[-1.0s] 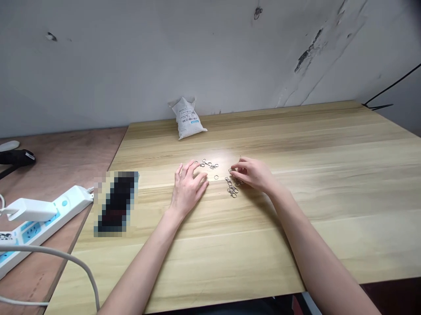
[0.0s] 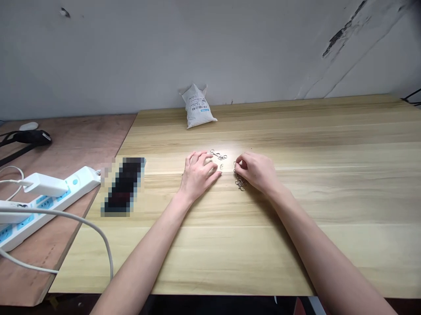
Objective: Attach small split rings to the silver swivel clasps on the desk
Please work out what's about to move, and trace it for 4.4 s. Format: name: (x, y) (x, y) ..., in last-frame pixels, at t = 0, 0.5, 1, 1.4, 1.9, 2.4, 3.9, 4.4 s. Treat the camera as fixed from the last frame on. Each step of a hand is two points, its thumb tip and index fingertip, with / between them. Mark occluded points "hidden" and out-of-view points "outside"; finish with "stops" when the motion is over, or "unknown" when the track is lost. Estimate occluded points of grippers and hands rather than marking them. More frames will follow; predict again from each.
small split ring: (221, 166) (222, 166) (213, 169) (211, 168) (214, 170) (212, 168) (211, 169) (206, 169)
silver swivel clasp: hidden (236, 162) (232, 157) (215, 169) (216, 169) (214, 169) (213, 169) (212, 171)
left hand: (221, 170)/(217, 169) (223, 165)/(222, 168) (213, 172)/(213, 172) (209, 169)/(211, 168) (215, 172)/(216, 172) (214, 171)/(215, 171) (210, 170)/(212, 171) (203, 168)/(204, 172)
right hand: (239, 163)/(238, 165) (242, 162)/(237, 162) (235, 160)/(231, 160) (218, 172)/(216, 172) (220, 170)/(214, 169) (214, 176)/(210, 174) (216, 172)/(209, 175) (216, 171)/(213, 176)

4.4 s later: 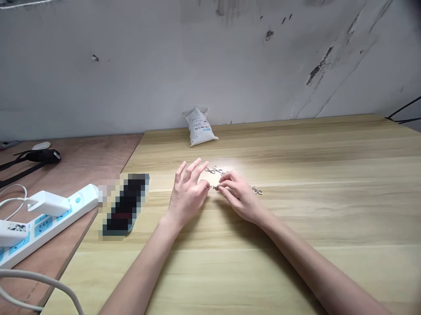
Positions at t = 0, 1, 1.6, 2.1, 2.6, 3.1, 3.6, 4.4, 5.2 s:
silver swivel clasp: hidden (234, 191) (225, 187) (227, 186) (227, 187) (226, 189) (220, 189) stops
small split ring: hidden hidden (220, 199) (220, 197) (218, 196) (217, 198) (214, 190) stops
left hand: (207, 185)/(209, 189) (204, 183)/(204, 183) (208, 188)/(208, 188) (221, 200)/(220, 197) (218, 197)/(218, 197) (218, 199)/(213, 201) (211, 187)/(210, 190) (214, 190)/(215, 196) (217, 190)/(215, 195)
right hand: (221, 188)/(218, 193) (239, 189)/(239, 194) (227, 188)/(228, 190) (228, 187)/(227, 189) (228, 187)/(227, 189) (227, 188)/(229, 191) (226, 189)/(224, 190) (221, 192)/(219, 193) (226, 186)/(225, 188)

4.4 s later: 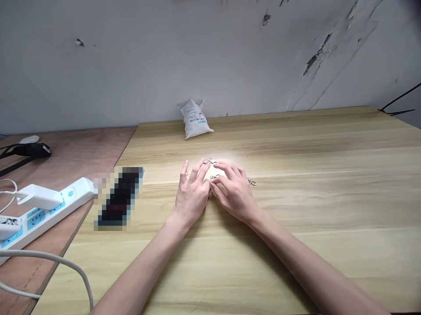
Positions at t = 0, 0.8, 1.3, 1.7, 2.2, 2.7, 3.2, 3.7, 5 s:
right hand: (215, 184)/(213, 185) (220, 178)/(218, 181) (220, 178)/(218, 181) (220, 178)/(218, 180) (218, 181)/(216, 184) (221, 177)/(220, 182) stops

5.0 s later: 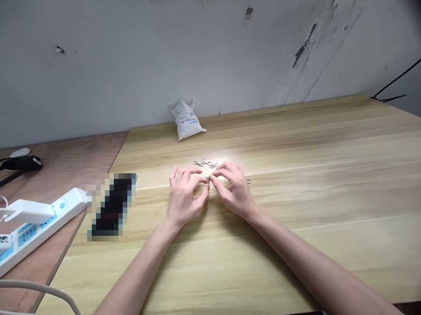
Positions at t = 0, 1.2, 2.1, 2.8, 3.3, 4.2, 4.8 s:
small split ring: (207, 181) hidden (217, 183) (217, 183) hidden hidden hidden
silver swivel clasp: hidden hidden (227, 180) (224, 183) (212, 183) (212, 179) (211, 178)
small split ring: hidden hidden hidden hidden (165, 187) (170, 194) (187, 192)
left hand: (206, 186)/(208, 184) (184, 178)/(184, 171) (178, 178)/(177, 180) (173, 180)/(172, 183) (168, 183)/(163, 183) (171, 197)/(168, 198) (189, 193)/(186, 197)
right hand: (214, 177)/(211, 181) (217, 174)/(213, 171) (233, 180)/(230, 179) (231, 183)/(228, 185) (218, 186)/(218, 188) (216, 182)/(215, 183) (215, 182)/(214, 183)

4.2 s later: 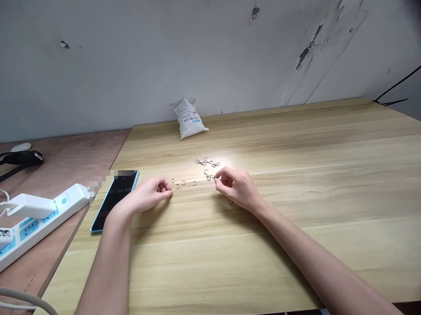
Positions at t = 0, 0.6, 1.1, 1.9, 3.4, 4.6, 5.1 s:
silver swivel clasp: (214, 178) (213, 177) (212, 177) (209, 180) (210, 185) (209, 191) (209, 189)
small split ring: (172, 192) (189, 190) (202, 181) (205, 183) (206, 188) (205, 195) (204, 191)
left hand: (172, 195)/(170, 195) (191, 191)/(187, 195) (200, 183)/(203, 183) (207, 184)/(202, 186) (206, 190)/(203, 190) (206, 199)/(203, 198) (204, 193)/(201, 194)
right hand: (218, 181)/(217, 182) (218, 180)/(216, 181) (216, 180)/(215, 178) (211, 182)/(211, 183) (214, 186)/(210, 186) (212, 191)/(209, 192) (215, 188)/(211, 190)

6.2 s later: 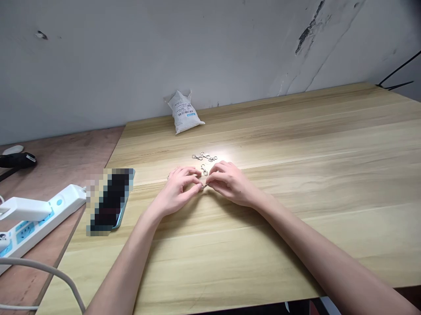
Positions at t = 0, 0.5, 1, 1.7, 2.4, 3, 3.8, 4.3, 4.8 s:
left hand: (202, 186)/(204, 189) (204, 186)/(205, 191) (204, 184)/(205, 192) (207, 188)/(208, 190) (195, 186)/(192, 178) (199, 188)/(200, 186) (193, 187)/(192, 188) (199, 188)/(197, 190) (196, 187)/(193, 189)

